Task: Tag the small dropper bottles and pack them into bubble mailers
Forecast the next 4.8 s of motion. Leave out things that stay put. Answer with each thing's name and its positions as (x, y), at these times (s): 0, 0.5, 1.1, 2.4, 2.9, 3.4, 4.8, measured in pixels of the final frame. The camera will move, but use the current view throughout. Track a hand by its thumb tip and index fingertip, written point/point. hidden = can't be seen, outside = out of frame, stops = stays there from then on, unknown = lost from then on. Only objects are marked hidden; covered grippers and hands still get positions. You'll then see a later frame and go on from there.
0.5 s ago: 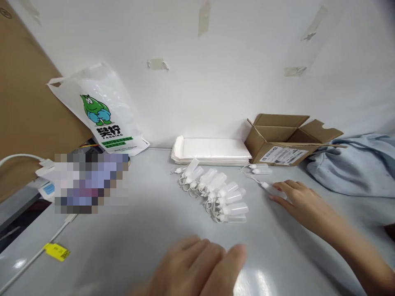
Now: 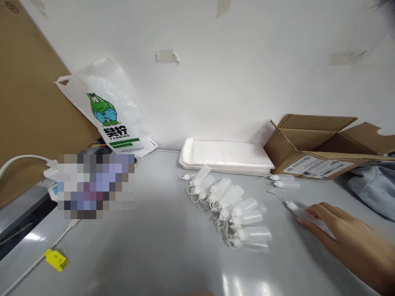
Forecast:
small clear dropper bottle: (305, 216) (305, 219) (264, 251) (266, 255) (270, 257) (272, 259) (259, 267)
right hand: (295, 217)/(300, 219) (323, 227)/(307, 228) (287, 255)/(274, 261) (291, 259)/(283, 271) (293, 255)/(288, 271) (294, 257)/(283, 268) (271, 270)/(258, 263)

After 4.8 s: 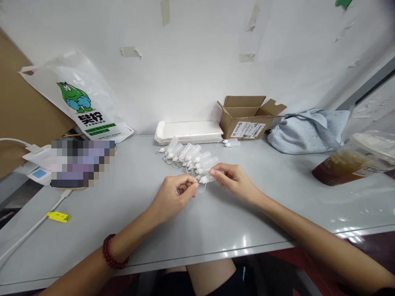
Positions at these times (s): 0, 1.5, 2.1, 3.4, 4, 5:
small clear dropper bottle: (233, 144) (232, 149) (212, 163) (209, 169) (208, 169) (204, 177)
left hand: (198, 185)/(198, 193) (167, 153)/(167, 165) (193, 170)/(194, 170) (194, 170)/(197, 177) (193, 169)/(195, 177) (196, 177)/(193, 186)
right hand: (209, 172)/(209, 181) (236, 151)/(229, 146) (221, 158)/(215, 161) (216, 165)/(211, 171) (214, 167)/(209, 172) (208, 175)/(204, 182)

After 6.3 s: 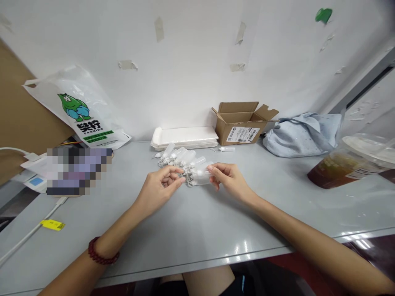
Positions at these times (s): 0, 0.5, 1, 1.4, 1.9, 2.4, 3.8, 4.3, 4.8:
small clear dropper bottle: (227, 149) (227, 149) (227, 149) (227, 149) (225, 150) (226, 148) (200, 171) (200, 172) (199, 174)
left hand: (185, 179)/(184, 176) (190, 180)/(190, 184) (164, 156)/(166, 158) (170, 166)/(166, 159) (171, 166)/(172, 161) (171, 167)/(173, 164) (188, 171)/(185, 183) stops
right hand: (207, 166)/(209, 179) (206, 166)/(213, 183) (224, 151)/(224, 155) (229, 154)/(227, 145) (228, 155)/(225, 150) (231, 145)/(228, 147) (206, 169)/(208, 173) (205, 170)/(207, 175) (203, 172)/(206, 178)

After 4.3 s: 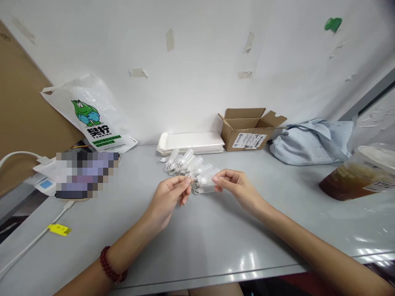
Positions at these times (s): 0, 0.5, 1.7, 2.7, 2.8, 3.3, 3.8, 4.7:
small clear dropper bottle: (207, 180) (207, 183) (206, 191) stops
left hand: (193, 178)/(191, 189) (194, 180)/(192, 192) (199, 187)/(194, 199) (199, 190)/(196, 197) (199, 189)/(196, 197) (171, 164)/(167, 167) (174, 171)/(170, 166) (178, 175)/(173, 174)
right hand: (213, 178)/(214, 183) (211, 180)/(213, 187) (211, 185)/(214, 200) (212, 180)/(211, 191) (212, 180)/(212, 192) (215, 177)/(218, 194) (213, 179)/(221, 193) (206, 147)/(204, 147)

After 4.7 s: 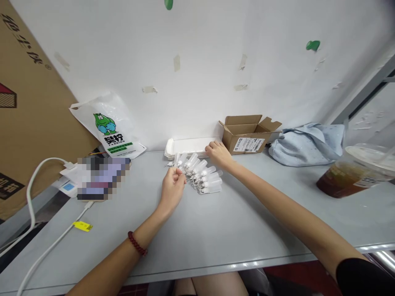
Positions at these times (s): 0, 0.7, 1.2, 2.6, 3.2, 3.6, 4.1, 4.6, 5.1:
white bubble mailer: (193, 146) (202, 162) (222, 171) (247, 168) (248, 168) (237, 176) (244, 171) stops
small clear dropper bottle: hidden hidden hidden (195, 168) (190, 164) (204, 174) hidden hidden hidden
left hand: (186, 177)/(181, 176) (165, 158)/(177, 169) (195, 178)/(191, 187) (199, 179)/(196, 182) (188, 170)/(188, 177) (201, 178)/(202, 184) (186, 173)/(184, 174) (178, 167)/(177, 167) (187, 177)/(189, 176)
right hand: (209, 151)/(207, 152) (233, 162)/(226, 163) (221, 186)/(213, 162) (234, 175)/(229, 158) (235, 174)/(229, 160) (226, 185)/(218, 170) (231, 175)/(226, 161) (229, 177)/(223, 163) (229, 178)/(222, 163)

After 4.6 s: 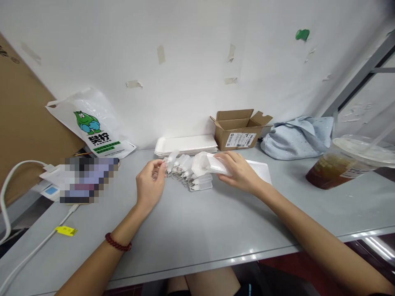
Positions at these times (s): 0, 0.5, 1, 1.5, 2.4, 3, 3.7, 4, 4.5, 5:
white bubble mailer: (231, 168) (233, 168) (230, 169) (228, 174) (234, 168) (234, 168) (228, 171) (224, 174) (222, 176) (222, 182)
small clear dropper bottle: (171, 159) (181, 163) (183, 166) (192, 175) hidden hidden hidden hidden hidden hidden
small clear dropper bottle: hidden hidden hidden hidden (179, 164) (167, 165) (181, 170) (189, 173) (192, 178) hidden
left hand: (167, 165)/(166, 165) (174, 175)/(177, 174) (175, 174)/(178, 173) (185, 179)/(186, 178) (178, 173)/(179, 176) (168, 169)/(168, 170) (172, 170)/(173, 171) (182, 178)/(186, 176) (187, 181)/(188, 179) (193, 186)/(193, 186)
right hand: (219, 174)/(213, 159) (220, 174)/(212, 159) (218, 176)/(212, 161) (215, 181)/(208, 167) (217, 169)/(216, 157) (218, 170)/(216, 158) (215, 176)/(211, 162) (213, 180)/(207, 167) (212, 183)/(205, 169) (210, 189)/(200, 174)

